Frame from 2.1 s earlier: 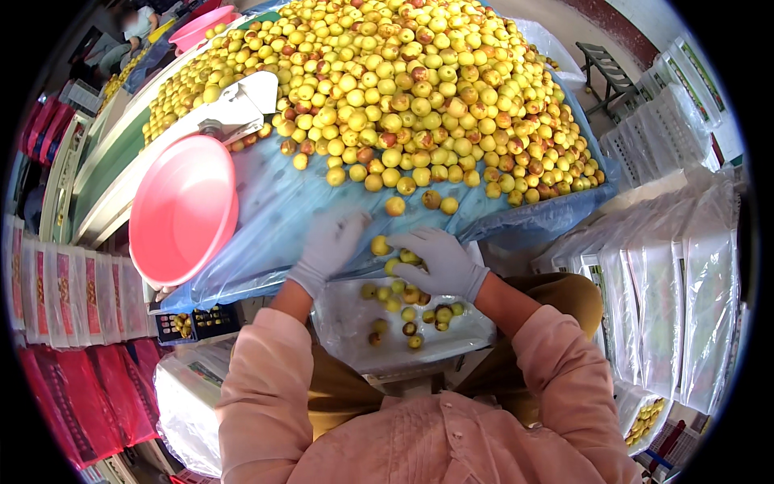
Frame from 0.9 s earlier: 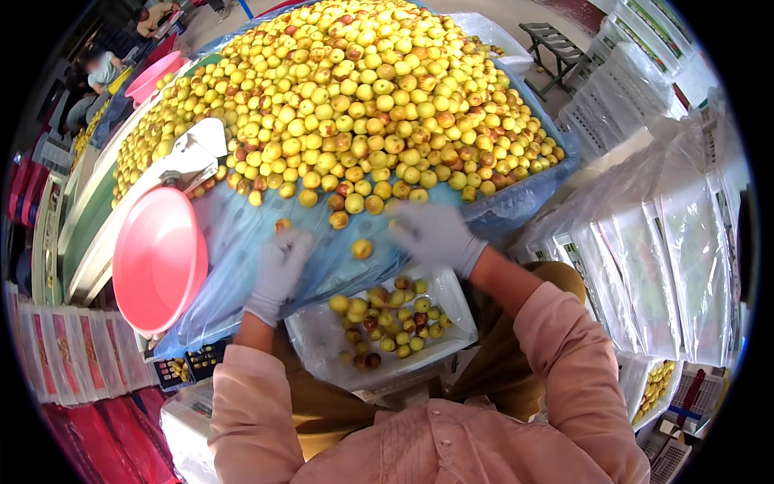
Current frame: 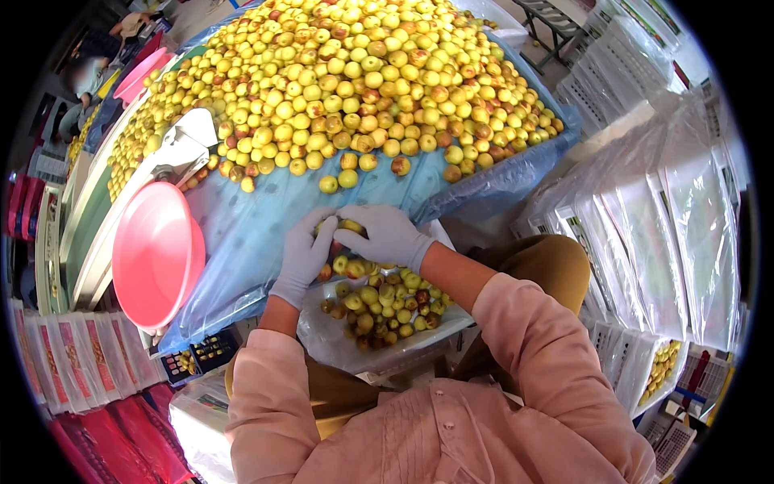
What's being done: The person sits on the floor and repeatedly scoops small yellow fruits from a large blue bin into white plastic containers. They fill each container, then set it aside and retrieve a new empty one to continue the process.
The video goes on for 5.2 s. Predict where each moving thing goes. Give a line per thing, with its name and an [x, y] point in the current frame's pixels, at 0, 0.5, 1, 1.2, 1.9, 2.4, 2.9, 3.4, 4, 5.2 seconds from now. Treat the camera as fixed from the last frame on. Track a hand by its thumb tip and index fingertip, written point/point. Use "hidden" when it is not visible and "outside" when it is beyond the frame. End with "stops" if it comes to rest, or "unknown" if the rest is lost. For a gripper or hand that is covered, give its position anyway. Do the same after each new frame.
left hand: [334, 221]/[336, 214] [327, 251]/[326, 248] [242, 159]/[234, 149] [271, 142]/[263, 132] [244, 222]/[252, 209] [324, 215]/[317, 195] [245, 191]/[242, 182] [321, 186]/[322, 188] [347, 222]/[345, 215] [107, 393]/[120, 380]
right hand: [339, 237]/[344, 221] [453, 156]/[466, 142] [358, 142]/[359, 109] [323, 128]/[321, 98] [433, 173]/[435, 144] [360, 214]/[361, 188] [411, 149]/[419, 129] [362, 167]/[360, 162] [348, 135]/[354, 129] [407, 172]/[415, 146]

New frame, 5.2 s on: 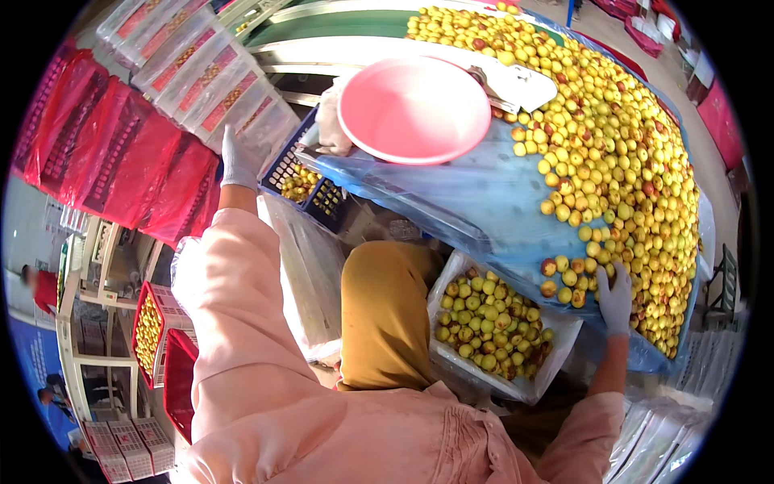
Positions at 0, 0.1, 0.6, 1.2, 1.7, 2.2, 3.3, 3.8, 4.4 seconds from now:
left hand: [232, 121]/[251, 129] [272, 99]/[294, 103] [530, 182]/[533, 186] [564, 235]/[561, 229] [502, 351]/[521, 331] [476, 310]/[492, 292] [466, 327]/[481, 318] [492, 314]/[502, 304] [456, 312]/[465, 296]
right hand: [600, 273]/[615, 264] [594, 267]/[613, 258] [569, 290]/[582, 268] [555, 252]/[565, 236] [518, 340]/[525, 321] [490, 349]/[505, 325] [517, 370]/[520, 364] [543, 352]/[554, 334] [539, 358]/[550, 340]

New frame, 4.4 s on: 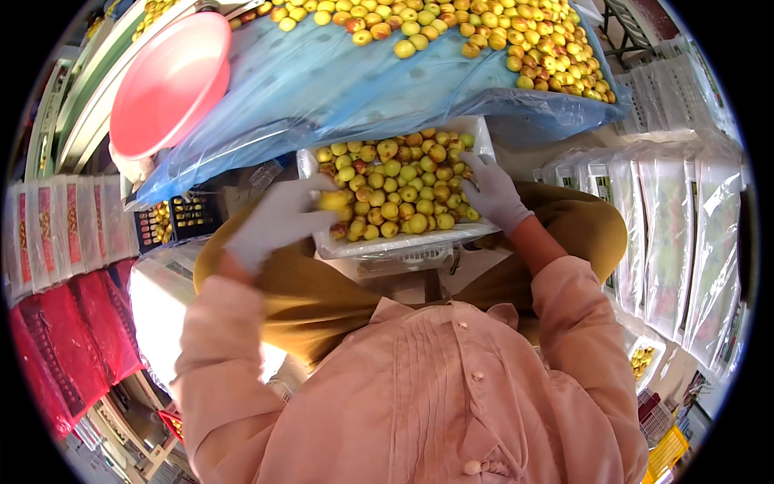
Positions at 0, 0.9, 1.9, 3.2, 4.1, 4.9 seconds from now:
white plastic-lined crate: [397, 188] [397, 188] [402, 186] [602, 338] [585, 324] [609, 457]
left hand: [330, 211]/[330, 189] [374, 205]/[372, 192] [320, 195]/[309, 195] [487, 263]/[492, 216] [565, 195]/[574, 181] [619, 386]/[634, 374]
right hand: [465, 186]/[461, 161] [421, 149]/[403, 136] [478, 168]/[487, 164] [660, 356]/[674, 322] [545, 370]/[545, 342] outside/[591, 483]

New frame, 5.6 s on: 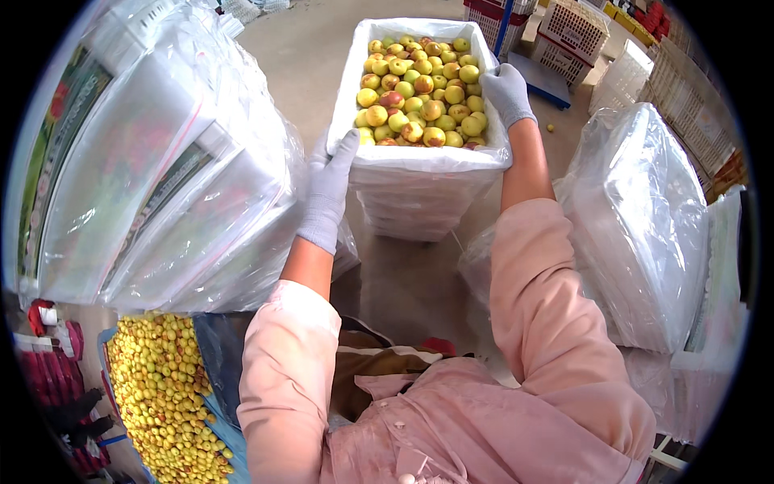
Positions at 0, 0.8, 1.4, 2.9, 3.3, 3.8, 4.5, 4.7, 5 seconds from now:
white plastic-lined crate with green label: [639, 218] [639, 218] [628, 216] [258, 481] outside [324, 441] [319, 434] stops
left hand: [353, 130]/[348, 120] [361, 149]/[350, 144] [640, 284]/[648, 265] outside outside outside outside outside [226, 468]/[223, 468]
right hand: [483, 74]/[488, 76] [478, 79]/[481, 86] [501, 171]/[493, 168] [314, 268]/[293, 232] [295, 474]/[267, 461] [334, 439]/[325, 433] [208, 376]/[196, 357] [216, 414]/[198, 398] [228, 444]/[214, 435]

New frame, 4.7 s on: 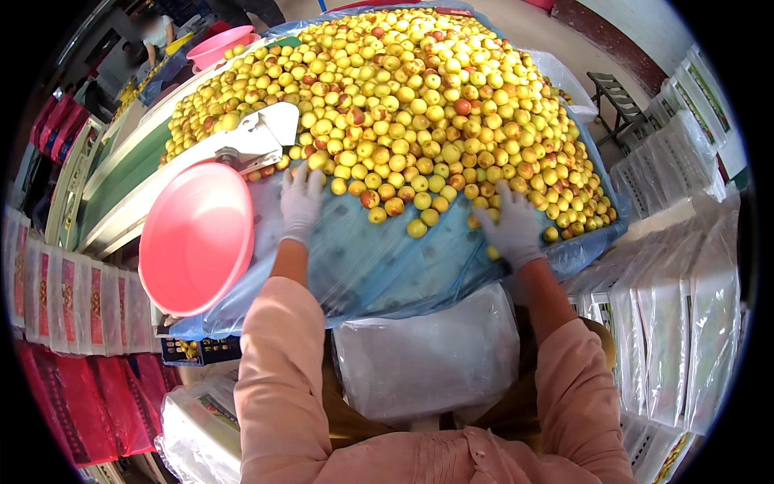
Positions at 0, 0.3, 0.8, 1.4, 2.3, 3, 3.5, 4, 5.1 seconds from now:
handful of yellow fruits: [399, 200] [400, 219] [406, 305] hidden hidden hidden hidden hidden hidden
handful of yellow fruits: hidden hidden hidden hidden hidden [425, 204] [426, 246] [420, 299] hidden
left hand: [311, 175]/[299, 162] [375, 188]/[367, 178] [403, 277]/[398, 274] [345, 167]/[345, 161] [361, 175]/[358, 160] [399, 176]/[398, 154] [354, 223]/[354, 209] [413, 280]/[413, 263] [417, 282]/[415, 267]
right hand: [476, 211]/[497, 184] [430, 217]/[439, 192] [401, 296]/[409, 277] [496, 221]/[512, 201] [502, 155]/[509, 135] [441, 176]/[439, 147] [487, 236]/[491, 214] [426, 303]/[426, 269] [419, 300]/[420, 276]

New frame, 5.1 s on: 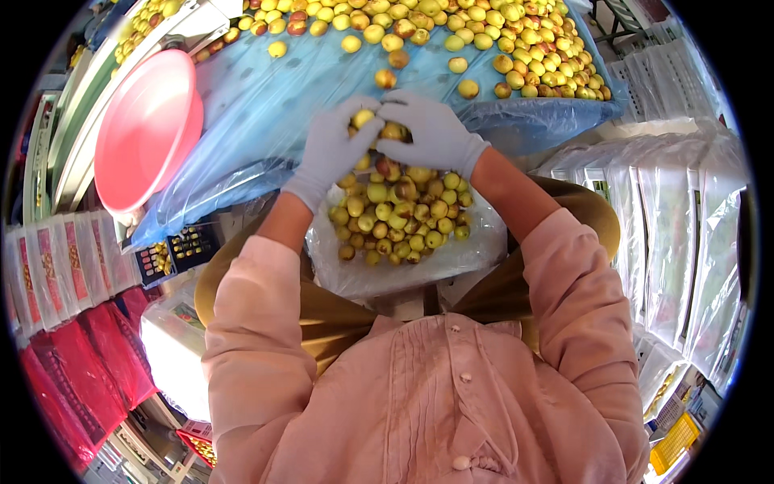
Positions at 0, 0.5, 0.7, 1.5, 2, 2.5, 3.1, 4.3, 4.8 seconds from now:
handful of yellow fruits: hidden hidden hidden [394, 81] [379, 169] hidden hidden hidden hidden
left hand: [378, 126]/[376, 112] [374, 225]/[370, 193] [363, 169]/[364, 142] [372, 34]/[381, 34] [374, 175]/[375, 151] [338, 204]/[320, 179] [455, 240]/[456, 202] [374, 104]/[369, 91] [398, 241]/[386, 202]
right hand: [381, 145]/[381, 121] [435, 192]/[424, 164] [487, 92]/[497, 77] [412, 30]/[399, 36] [380, 169]/[371, 142] [362, 256]/[359, 215] [516, 106]/[525, 88] [369, 117]/[370, 100] [453, 182]/[437, 160]

